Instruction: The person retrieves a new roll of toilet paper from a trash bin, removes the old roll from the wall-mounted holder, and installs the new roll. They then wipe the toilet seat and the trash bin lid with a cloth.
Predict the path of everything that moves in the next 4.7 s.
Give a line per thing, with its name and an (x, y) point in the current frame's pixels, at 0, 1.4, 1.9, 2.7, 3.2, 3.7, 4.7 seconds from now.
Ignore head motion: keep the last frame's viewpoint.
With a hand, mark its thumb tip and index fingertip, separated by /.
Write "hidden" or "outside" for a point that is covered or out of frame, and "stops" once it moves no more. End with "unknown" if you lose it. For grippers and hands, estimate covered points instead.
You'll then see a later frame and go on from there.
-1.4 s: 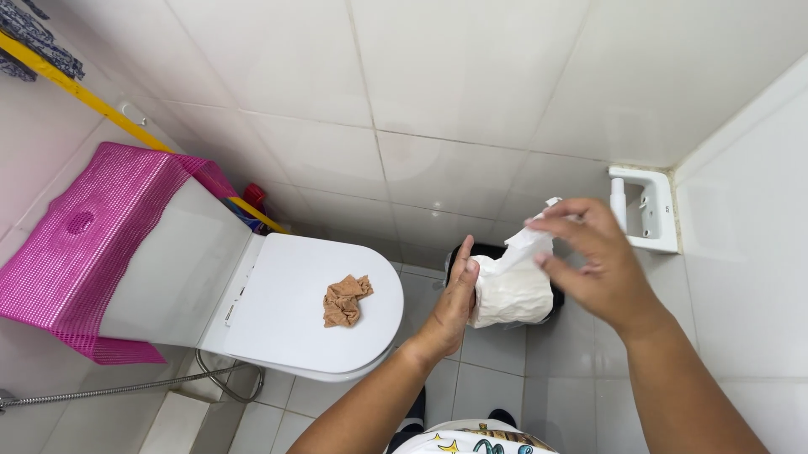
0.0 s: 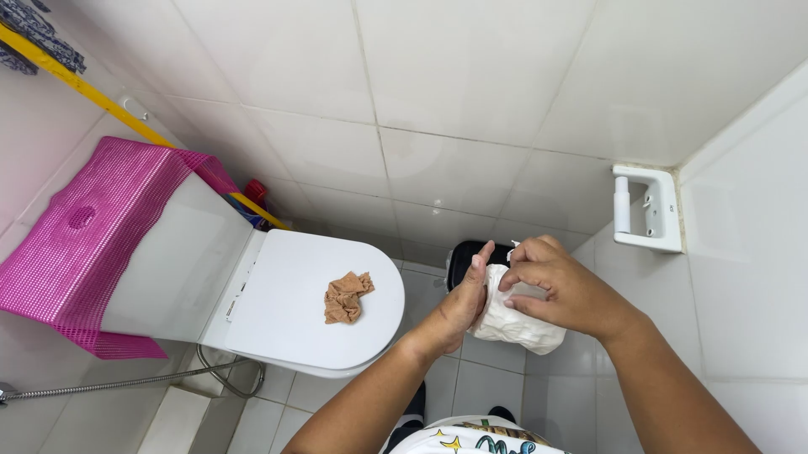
white toilet paper roll: (515, 315) (512, 298) (510, 302) (514, 322) (499, 320) (491, 320) (459, 251)
torn piece of white tissue: hidden hidden hidden (550, 270) (549, 293) (543, 275) (557, 286)
left hand: (471, 256)/(492, 246) (509, 304)/(492, 237) (511, 315)/(493, 243) (503, 330)/(505, 252) (473, 306)/(499, 251) (456, 289)/(486, 245) (404, 237)/(447, 229)
right hand: (512, 305)/(501, 291) (537, 280)/(548, 280) (518, 306)/(518, 281) (543, 250)/(544, 241) (523, 262)/(510, 263) (548, 239)/(545, 244) (553, 256)/(555, 258)

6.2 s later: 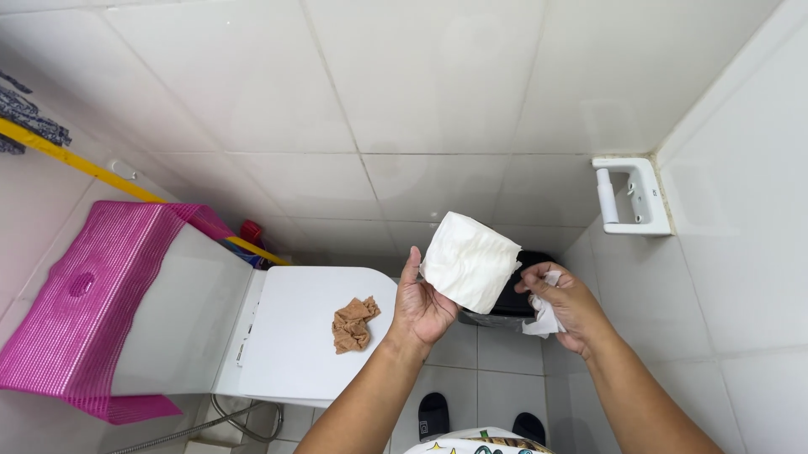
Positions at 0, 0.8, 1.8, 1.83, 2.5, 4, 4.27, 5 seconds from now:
white toilet paper roll: (470, 262) (502, 271) (595, 272) (596, 272) (594, 257) (623, 303) (644, 301) (634, 263)
torn piece of white tissue: (544, 311) (585, 330) (628, 342) (626, 342) (608, 320) (632, 368) (651, 371) (635, 331)
white plastic spindle: (606, 197) (606, 197) (606, 197) (606, 197) (606, 197) (617, 190) (599, 172) (595, 196)
left hand: (412, 245)/(454, 247) (471, 237)/(493, 250) (616, 239)/(585, 222) (617, 238)/(584, 220) (612, 208)/(598, 205) (630, 195)/(636, 214) (625, 207)/(627, 202) (607, 202)/(567, 150)
right hand: (527, 275)/(526, 278) (587, 282)/(579, 280) (632, 294)/(616, 301) (633, 292)/(615, 298) (626, 274)/(614, 279) (665, 324)/(646, 325) (695, 327)/(663, 321) (681, 287)/(650, 284)

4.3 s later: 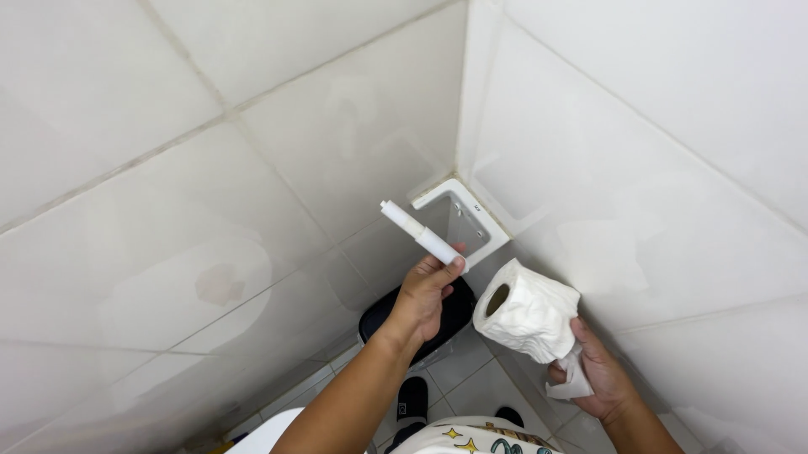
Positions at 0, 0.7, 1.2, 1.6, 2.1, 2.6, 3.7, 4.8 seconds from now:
white toilet paper roll: (528, 311) (501, 289) (444, 291) (419, 281) (426, 256) (433, 256) (433, 255) (445, 247)
torn piece of white tissue: (571, 376) (540, 355) (489, 342) (469, 331) (461, 325) (473, 329) (468, 304) (478, 300)
white plastic spindle: (423, 236) (434, 269) (399, 284) (382, 290) (389, 264) (393, 251) (396, 248) (411, 229)
left hand: (463, 259)/(462, 245) (447, 277)/(383, 232) (395, 279)/(385, 267) (379, 286)/(368, 288) (387, 261)/(371, 265) (395, 249)/(374, 247) (395, 245)/(393, 250) (411, 228)/(408, 230)
right hand: (575, 316)/(551, 318) (547, 295)/(523, 299) (483, 296)/(472, 297) (456, 294)/(450, 281) (448, 298)/(456, 269) (466, 297)/(465, 278) (468, 278)/(473, 268) (487, 275)/(473, 270)

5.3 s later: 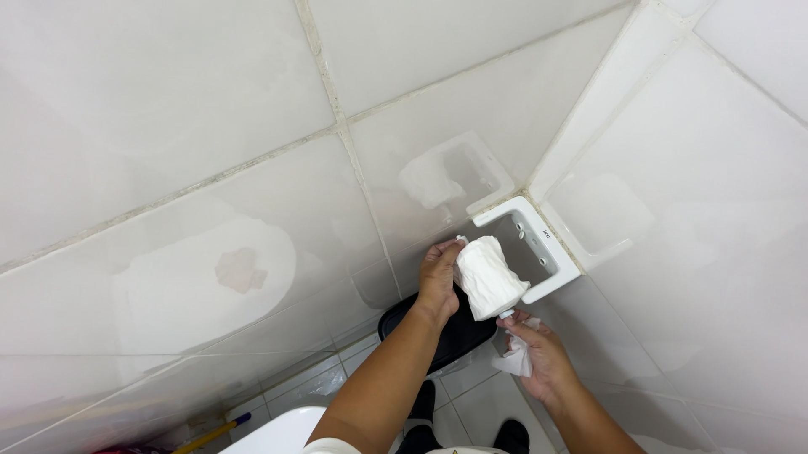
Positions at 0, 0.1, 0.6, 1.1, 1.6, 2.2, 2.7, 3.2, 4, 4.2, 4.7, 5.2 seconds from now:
white toilet paper roll: (490, 277) (493, 277) (501, 270) (502, 268) (501, 263) (496, 252) (496, 250) (489, 246) (484, 245) (485, 242) (482, 246) (489, 246)
torn piece of white tissue: (516, 354) (516, 356) (508, 352) (507, 349) (497, 336) (490, 326) (501, 336) (519, 336) (537, 328) (534, 324) (536, 317) hidden
white plastic spindle: (505, 311) (508, 314) (506, 310) (511, 307) (512, 298) (511, 288) (517, 285) hidden hidden hidden hidden (517, 284)
left hand: (461, 241)/(458, 242) (468, 240)/(464, 239) (487, 234)/(486, 229) (487, 229)/(483, 228) (478, 225)/(478, 226) (492, 271)/(459, 279) (502, 288)/(508, 298) (511, 274)/(509, 285) (503, 274)/(510, 273) (503, 269)/(511, 270) (500, 276)/(502, 273) (456, 250)/(456, 261)
right hand: (509, 321)/(509, 313) (511, 321)/(511, 314) (510, 316)/(511, 312) (514, 313)/(514, 312) (515, 300)/(510, 301) (511, 289)/(504, 292) (520, 286)/(506, 294) (514, 285)/(504, 299) (513, 281)/(513, 299) (513, 277)/(512, 292) (510, 281)/(510, 292) (524, 276)/(527, 265)

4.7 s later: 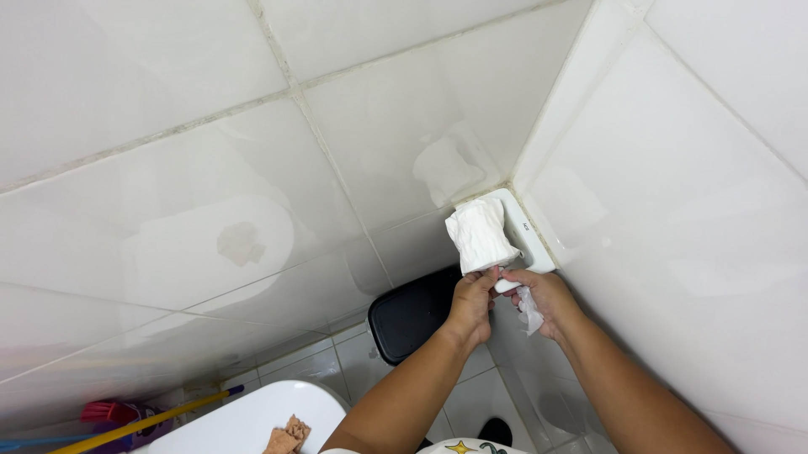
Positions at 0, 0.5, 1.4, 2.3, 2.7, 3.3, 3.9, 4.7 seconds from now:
white toilet paper roll: (481, 235) (487, 235) (494, 240) (506, 244) (495, 240) (495, 240) (495, 240) hidden
torn piece of white tissue: (529, 310) hidden hidden hidden (520, 291) (435, 328) (360, 386) outside
left hand: (497, 266)/(499, 264) (454, 236)/(455, 250) (503, 226)/(501, 232) (488, 214)/(494, 240) (463, 287)/(486, 299) (404, 321)/(426, 300) (375, 363)/(389, 377) outside
right hand: (506, 272)/(506, 284) (518, 265)/(524, 257) (519, 247)/(526, 221) (533, 248)/(533, 221) (532, 245)/(516, 249) (426, 391)/(421, 321) (386, 372)/(385, 353) outside/(319, 443)

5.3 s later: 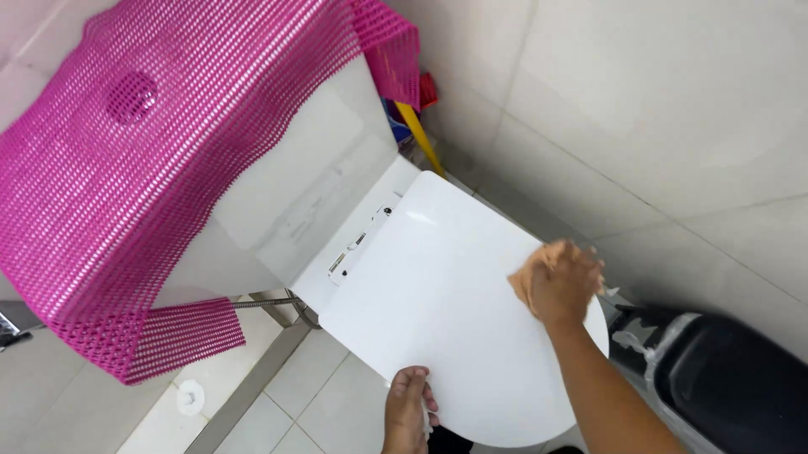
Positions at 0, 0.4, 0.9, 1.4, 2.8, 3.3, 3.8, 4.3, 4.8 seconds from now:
torn piece of white tissue: (425, 419) (418, 399) hidden hidden hidden hidden (586, 336) (639, 315) (675, 323)
orange cloth: (543, 275) (440, 334) (493, 297) (714, 417) (807, 387) outside outside outside outside
left hand: (421, 370)/(430, 374) (409, 353)/(419, 355) (460, 356)/(470, 364) (574, 400)/(577, 407) (551, 278)/(550, 259) (547, 272)/(542, 271) (590, 323)/(577, 315) (652, 314)/(657, 312) (704, 332)/(679, 315)
right hand: (540, 263)/(572, 240) (422, 385)/(417, 350) (459, 324)/(468, 292) (684, 422)/(707, 398) (768, 395)/(807, 389) (764, 395)/(800, 388) outside (787, 387)/outside outside

